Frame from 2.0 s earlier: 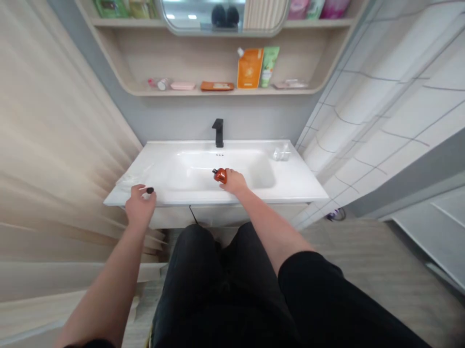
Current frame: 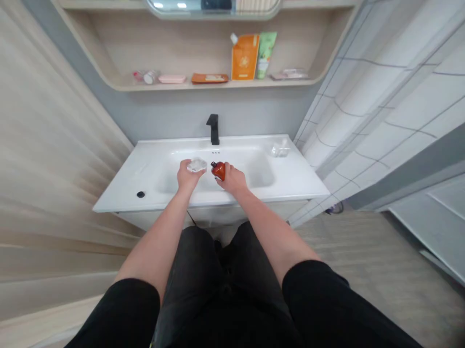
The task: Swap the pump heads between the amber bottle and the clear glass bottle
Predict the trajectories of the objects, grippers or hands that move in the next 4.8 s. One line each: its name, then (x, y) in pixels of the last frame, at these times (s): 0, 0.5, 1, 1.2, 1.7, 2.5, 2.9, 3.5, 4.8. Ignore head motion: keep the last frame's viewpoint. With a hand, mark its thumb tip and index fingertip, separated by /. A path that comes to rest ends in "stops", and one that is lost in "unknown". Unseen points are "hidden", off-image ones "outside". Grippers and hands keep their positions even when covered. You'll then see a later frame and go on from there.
left hand: (205, 171)/(192, 163) (205, 173)/(196, 162) (202, 171)/(200, 161) (202, 171)/(201, 160) stops

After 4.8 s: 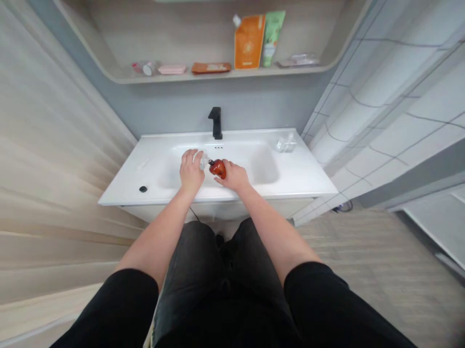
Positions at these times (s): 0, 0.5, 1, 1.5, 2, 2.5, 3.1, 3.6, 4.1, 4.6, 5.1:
clear bottle: (203, 160) (203, 159) (203, 158) (204, 157) (206, 155) (206, 154) (207, 152) (208, 149) (208, 148) stops
left hand: (197, 167)/(204, 153) (197, 165)/(204, 153) (197, 164)/(205, 151) (198, 163)/(206, 150) (200, 160)/(208, 148) (200, 158)/(209, 147) (200, 157)/(210, 146) (202, 155)/(213, 144) stops

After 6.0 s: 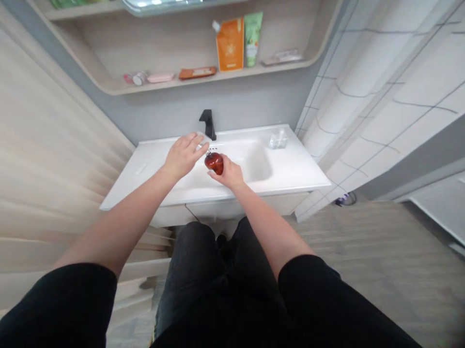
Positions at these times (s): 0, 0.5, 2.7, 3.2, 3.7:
amber bottle: (215, 164) (215, 164) (222, 164) (228, 160) (294, 155)
clear bottle: (201, 142) (203, 142) (128, 187) stops
left hand: (200, 151)/(208, 146) (202, 151)/(210, 149) (123, 180)/(109, 171) unknown
right hand: (208, 173)/(219, 155) (208, 173)/(219, 155) (213, 171)/(224, 156) (219, 164)/(232, 152) (281, 158)/(300, 148)

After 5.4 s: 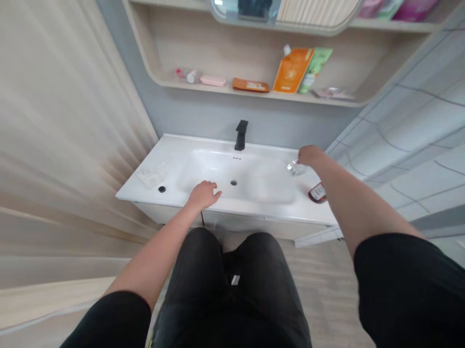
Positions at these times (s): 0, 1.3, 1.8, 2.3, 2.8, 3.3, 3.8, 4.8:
square clear glass bottle: hidden (255, 246) (259, 287) (258, 275) (255, 270) (249, 269) (249, 275) (252, 265)
white pump head: hidden (262, 241) (267, 286) (264, 269) (260, 263) (254, 274) (254, 271) (223, 262)
left hand: (220, 192)/(217, 190) (247, 253)/(245, 218) (272, 288)/(267, 250) (261, 289)/(252, 233) (258, 277)/(251, 235) (267, 279)/(257, 237) (264, 277)/(250, 240) (221, 263)/(210, 240)

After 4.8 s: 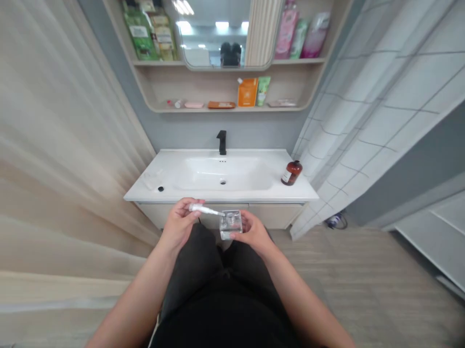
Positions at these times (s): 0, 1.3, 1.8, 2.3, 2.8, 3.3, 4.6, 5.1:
amber bottle: (292, 173) (292, 173) (292, 173) (292, 173) (292, 173) (288, 171) (227, 177) (227, 178)
square clear glass bottle: (230, 224) (234, 214) (229, 207) (219, 195) (210, 174) stops
white pump head: (202, 209) (139, 190) (148, 183) stops
left hand: (201, 211)/(195, 204) (144, 192)/(134, 189) (218, 215)/(217, 195) (222, 204)/(218, 190) (215, 181)/(209, 171) stops
right hand: (229, 238)/(232, 214) (232, 223)/(235, 207) (227, 216)/(230, 199) (248, 199)/(252, 188) (287, 181)/(308, 174) (277, 173)/(289, 165) (225, 187)/(227, 175) (225, 188)/(226, 175)

